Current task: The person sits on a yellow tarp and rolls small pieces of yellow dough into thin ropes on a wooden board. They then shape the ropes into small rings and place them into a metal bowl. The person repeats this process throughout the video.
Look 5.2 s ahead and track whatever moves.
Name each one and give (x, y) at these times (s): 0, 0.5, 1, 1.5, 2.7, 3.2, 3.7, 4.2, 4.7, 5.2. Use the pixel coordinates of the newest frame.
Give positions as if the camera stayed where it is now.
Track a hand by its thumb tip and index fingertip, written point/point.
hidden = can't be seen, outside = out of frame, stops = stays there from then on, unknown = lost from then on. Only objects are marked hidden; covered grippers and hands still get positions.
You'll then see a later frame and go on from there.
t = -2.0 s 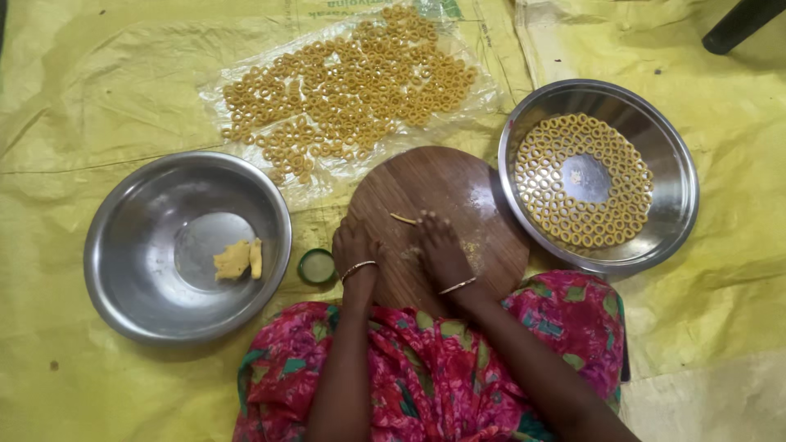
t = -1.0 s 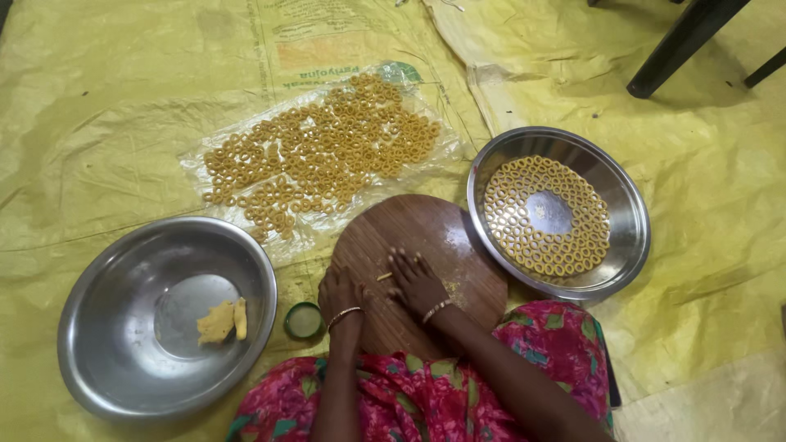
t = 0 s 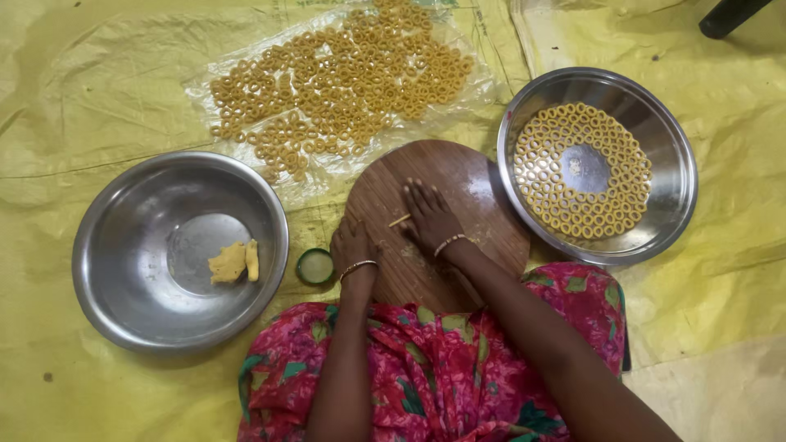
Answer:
yellow dough rope: (403, 219) (419, 230) (415, 228) (414, 237) (404, 220) (402, 216) (405, 215) (412, 221) (416, 226) (417, 220)
left hand: (381, 245)/(359, 218) (380, 246)/(359, 222) (379, 243)/(362, 220) (427, 266)/(416, 248) (366, 242)/(342, 228) (366, 248)/(344, 232) (369, 238)/(343, 232) (370, 247)/(346, 235) (371, 252)/(347, 235) (372, 243)/(345, 234)
right hand: (403, 225)/(408, 189) (430, 257)/(427, 223) (418, 249)/(417, 216) (413, 250)/(416, 216) (405, 233)/(407, 197) (404, 224)/(408, 191) (410, 226)/(412, 192) (421, 241)/(425, 207) (431, 251)/(433, 217) (429, 242)/(434, 208)

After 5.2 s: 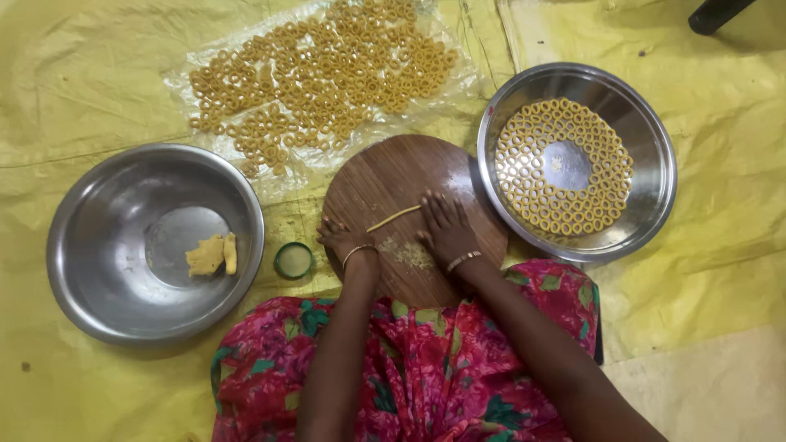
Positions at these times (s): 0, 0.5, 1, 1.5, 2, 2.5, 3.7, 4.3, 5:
yellow dough rope: (408, 211) (408, 201) (407, 198) (406, 195) (407, 200) (403, 186) (402, 181) (405, 191) (406, 201)
left hand: (363, 234)/(337, 224) (361, 232)/(337, 223) (360, 248)/(339, 229) (363, 234)/(339, 225) (361, 253)/(342, 230) (357, 241)/(338, 225) (354, 217)/(352, 208) (370, 201)/(364, 197) (384, 209)/(382, 209)
right hand: (420, 234)/(425, 200) (419, 209)/(422, 178) (419, 202)/(424, 173) (422, 213)/(422, 183) (436, 226)/(433, 200) (423, 191)/(432, 161) (429, 214)/(424, 213) (397, 224)/(409, 229) (407, 232)/(407, 222)

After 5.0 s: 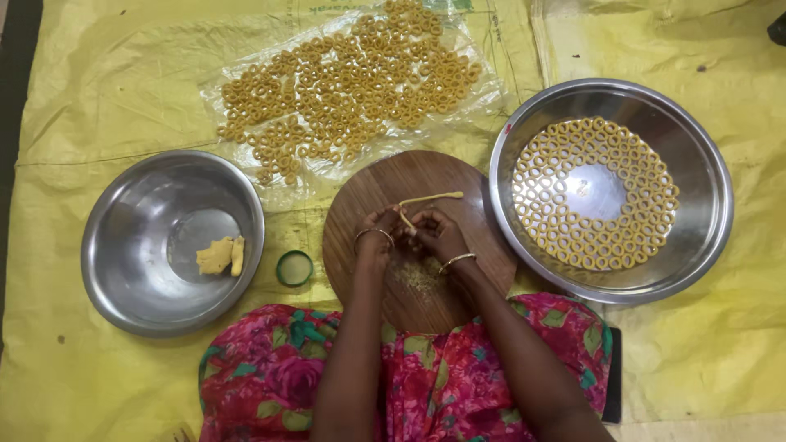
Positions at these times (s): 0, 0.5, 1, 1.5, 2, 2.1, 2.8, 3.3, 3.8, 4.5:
yellow dough rope: (415, 200) (420, 203) (433, 200) (434, 200) (433, 200) (433, 199) (432, 198) (439, 197) (418, 222) (442, 196)
left hand: (395, 207)/(396, 207) (398, 210)/(398, 209) (406, 213)/(407, 211) (408, 212)/(408, 212) (408, 212)/(410, 212) (410, 213)/(411, 214) (408, 219)/(407, 198) (413, 223)/(414, 206) (392, 214)/(388, 208) (415, 216)/(413, 216)
right hand: (412, 231)/(414, 221) (423, 217)/(416, 211) (427, 218)/(422, 213) (426, 217)/(423, 213) (423, 219)/(420, 215) (424, 220)/(420, 215) (423, 221)/(415, 209) (422, 227)/(423, 215) (426, 221)/(422, 212) (422, 219)/(424, 212)

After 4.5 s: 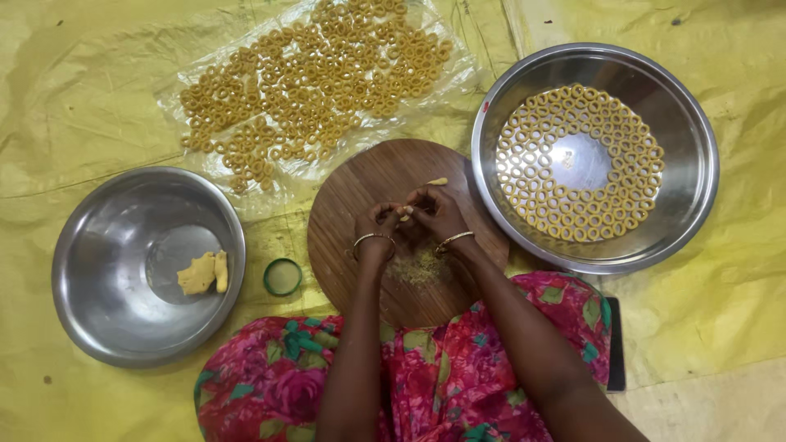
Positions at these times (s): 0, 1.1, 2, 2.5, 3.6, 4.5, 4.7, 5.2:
yellow dough rope: (429, 184) (430, 186) (430, 186) (430, 185) (410, 201) (413, 198) (415, 194) (414, 191)
small yellow dough ring: hidden (402, 211) (403, 210) (403, 208) (340, 197) stops
left hand: (402, 208)/(401, 208) (392, 209)/(387, 201) (394, 212)/(388, 202) (393, 212)/(389, 201) (339, 198)/(334, 198) (395, 220)/(394, 214) (400, 212)/(397, 214) (389, 200)/(395, 207)
right hand: (410, 210)/(411, 203) (414, 209)/(410, 206) (413, 206)/(410, 200) (414, 204)/(411, 198) (429, 189)/(426, 185) (424, 196)/(421, 196) (410, 211)/(409, 210) (412, 211)/(411, 204)

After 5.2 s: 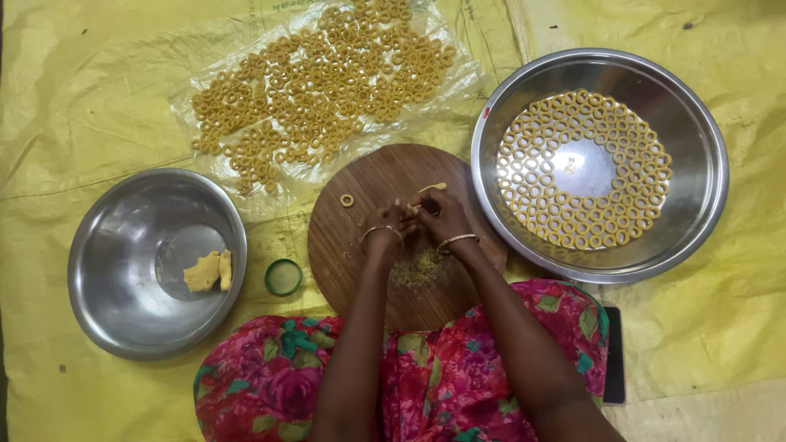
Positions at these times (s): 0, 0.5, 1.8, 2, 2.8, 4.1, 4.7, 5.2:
yellow dough rope: (422, 192) (419, 193) (420, 193) (422, 193) (417, 201) hidden (423, 226) (423, 226)
left hand: (398, 200)/(404, 208) (406, 197)/(405, 196) (404, 201)/(405, 201) (405, 200)/(407, 202) (410, 208)/(410, 204) (409, 201)/(405, 194) stops

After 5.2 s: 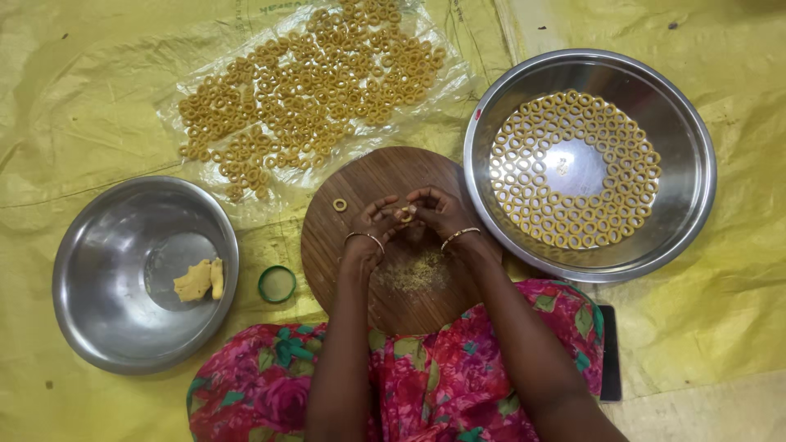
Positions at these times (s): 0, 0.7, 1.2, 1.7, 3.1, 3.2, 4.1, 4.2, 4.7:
small yellow dough ring: (405, 215) (407, 212) (408, 212) (410, 209) (409, 209) (416, 206) (569, 170) hidden hidden
left hand: (398, 213)/(394, 200) (400, 211)/(392, 197) (400, 211)/(393, 200) (400, 211)/(397, 200) (402, 216)/(396, 205) (406, 220)/(398, 206) (432, 227)/(427, 201) (429, 225)/(424, 202) (426, 226)/(416, 210)
right hand: (412, 210)/(410, 200) (413, 207)/(412, 200) (412, 207)/(412, 200) (417, 205)/(416, 198) (415, 210)/(418, 207) (418, 206)/(423, 203) (576, 168)/(578, 168) (578, 167)/(578, 167) (562, 169)/(563, 168)

